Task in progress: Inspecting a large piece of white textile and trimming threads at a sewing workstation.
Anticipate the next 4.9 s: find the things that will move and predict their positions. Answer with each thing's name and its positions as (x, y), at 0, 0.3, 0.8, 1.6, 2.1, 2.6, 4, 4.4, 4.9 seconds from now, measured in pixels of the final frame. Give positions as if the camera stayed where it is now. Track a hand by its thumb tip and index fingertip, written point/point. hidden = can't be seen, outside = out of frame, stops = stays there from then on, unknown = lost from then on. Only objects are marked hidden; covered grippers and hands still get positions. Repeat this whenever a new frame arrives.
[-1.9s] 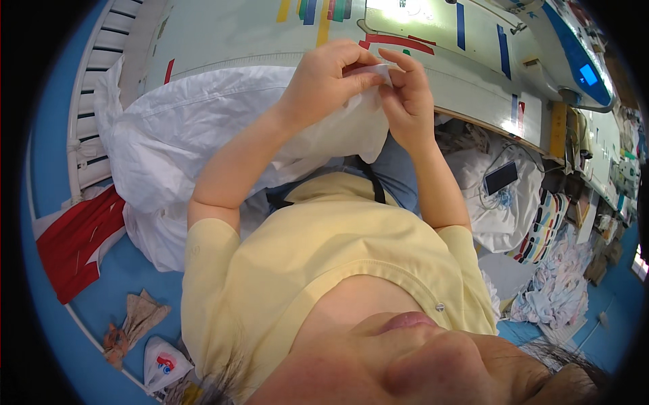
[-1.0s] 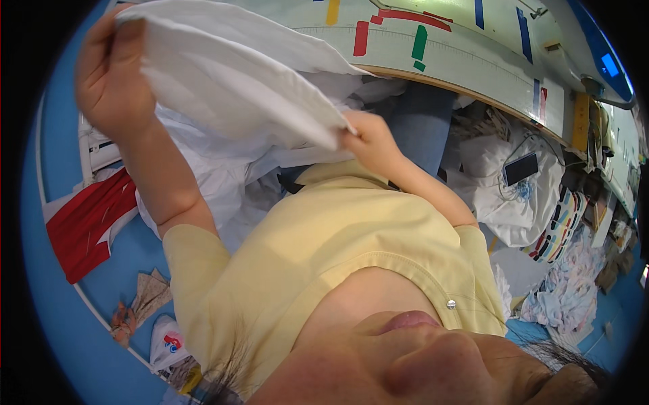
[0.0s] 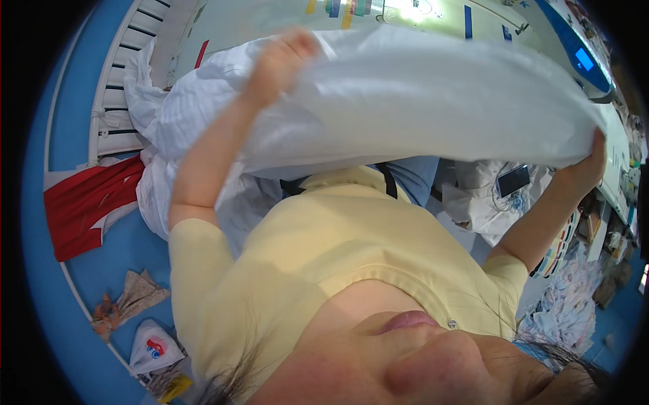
large white textile: (324, 116) (275, 136) (285, 126) (310, 120) (324, 99) (319, 103) (288, 99) (274, 112) (243, 153)
small pointed thread snips: hidden hidden hidden hidden hidden hidden (435, 82) (440, 85) (347, 141)
left hand: (291, 50)/(296, 44) (275, 140)/(273, 138) (207, 49)/(215, 49) (236, 48)/(238, 47) (272, 18)/(267, 20) (270, 19)/(265, 19) (250, 18)/(255, 15) (221, 48)/(226, 44) (234, 131)/(233, 131)
right hand: (583, 123)/(576, 108) (410, 160)/(415, 156) (440, 138)/(440, 138) (450, 144)/(456, 147) (549, 134)/(551, 131) (583, 147)/(583, 147) (417, 85)/(421, 78) (418, 87)/(432, 85) (347, 143)/(335, 139)

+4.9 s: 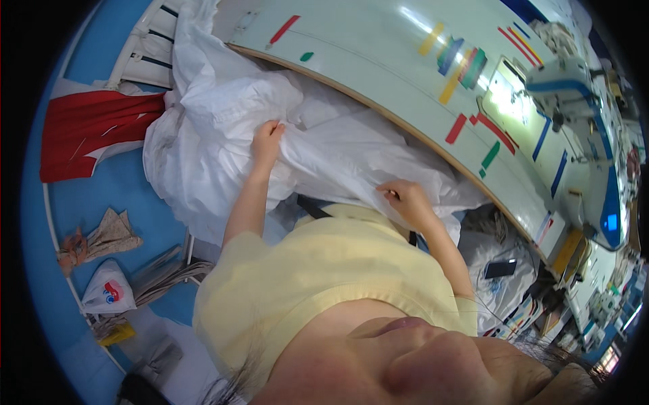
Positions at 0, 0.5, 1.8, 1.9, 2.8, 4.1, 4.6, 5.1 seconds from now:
large white textile: (284, 152) (287, 129) (278, 137) (278, 138) (275, 134) (280, 132) stops
small pointed thread snips: (392, 193) (428, 117) (333, 64) (333, 66) (315, 57) (346, 77) (359, 80) (362, 82)
left hand: (279, 120)/(277, 118) (286, 40)/(278, 41) (310, 60)/(284, 48) (309, 61)/(283, 49) (296, 52)/(293, 43) (296, 49)/(290, 46) stops
right hand: (392, 196)/(383, 187) (423, 119)/(413, 105) (337, 70)/(327, 51) (338, 71)/(327, 54) (339, 74)/(329, 61) (368, 100)/(357, 83) (382, 108)/(372, 87) (385, 114)/(374, 87)

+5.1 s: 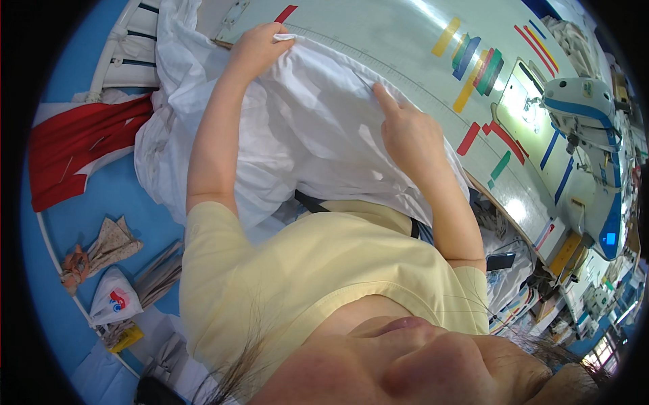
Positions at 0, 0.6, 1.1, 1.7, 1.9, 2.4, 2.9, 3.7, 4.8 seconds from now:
large white textile: (279, 132) (294, 131) (269, 131) (277, 143) (317, 151) (316, 162) (309, 176) (273, 155) (276, 115)
small pointed thread snips: (368, 84) (369, 93) (369, 101) (378, 122) (379, 157) (445, 155) (461, 183) (431, 171) (405, 107)
left hand: (291, 40)/(284, 35) (344, 69)/(336, 63) (356, 75)/(348, 75) (363, 94)/(357, 94) (335, 79)/(330, 79) (316, 87)/(308, 86) (289, 106)/(280, 103) (240, 86)/(243, 82) (269, 33)/(261, 33)
right hand: (393, 121)/(381, 89) (390, 119)/(381, 89) (378, 115)/(368, 95) (383, 136)/(366, 123) (380, 164)/(368, 158) (426, 161)/(439, 146) (441, 182)/(450, 179) (405, 177)/(418, 177) (400, 109)/(394, 99)

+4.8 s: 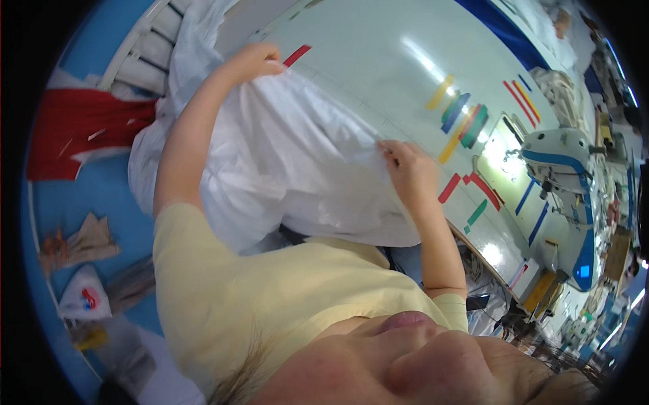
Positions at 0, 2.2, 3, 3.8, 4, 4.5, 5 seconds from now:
large white textile: (274, 152) (265, 156) (288, 180) (285, 162) (293, 163) (317, 174) (310, 164)
small pointed thread snips: (392, 156) (380, 176) (373, 163) (397, 186) (409, 185) (435, 203) (435, 248)
left hand: (277, 70)/(269, 69) (352, 147)/(366, 140) (360, 131)/(360, 120) (396, 159)/(391, 159) (411, 164)/(406, 165) (437, 179)/(435, 177) (421, 131)/(418, 127)
right hand: (388, 158)/(383, 148) (382, 191)/(377, 163) (378, 191)/(373, 159) (398, 192)/(397, 165) (408, 194)/(410, 167) (435, 211)/(438, 185) (436, 249)/(438, 235)

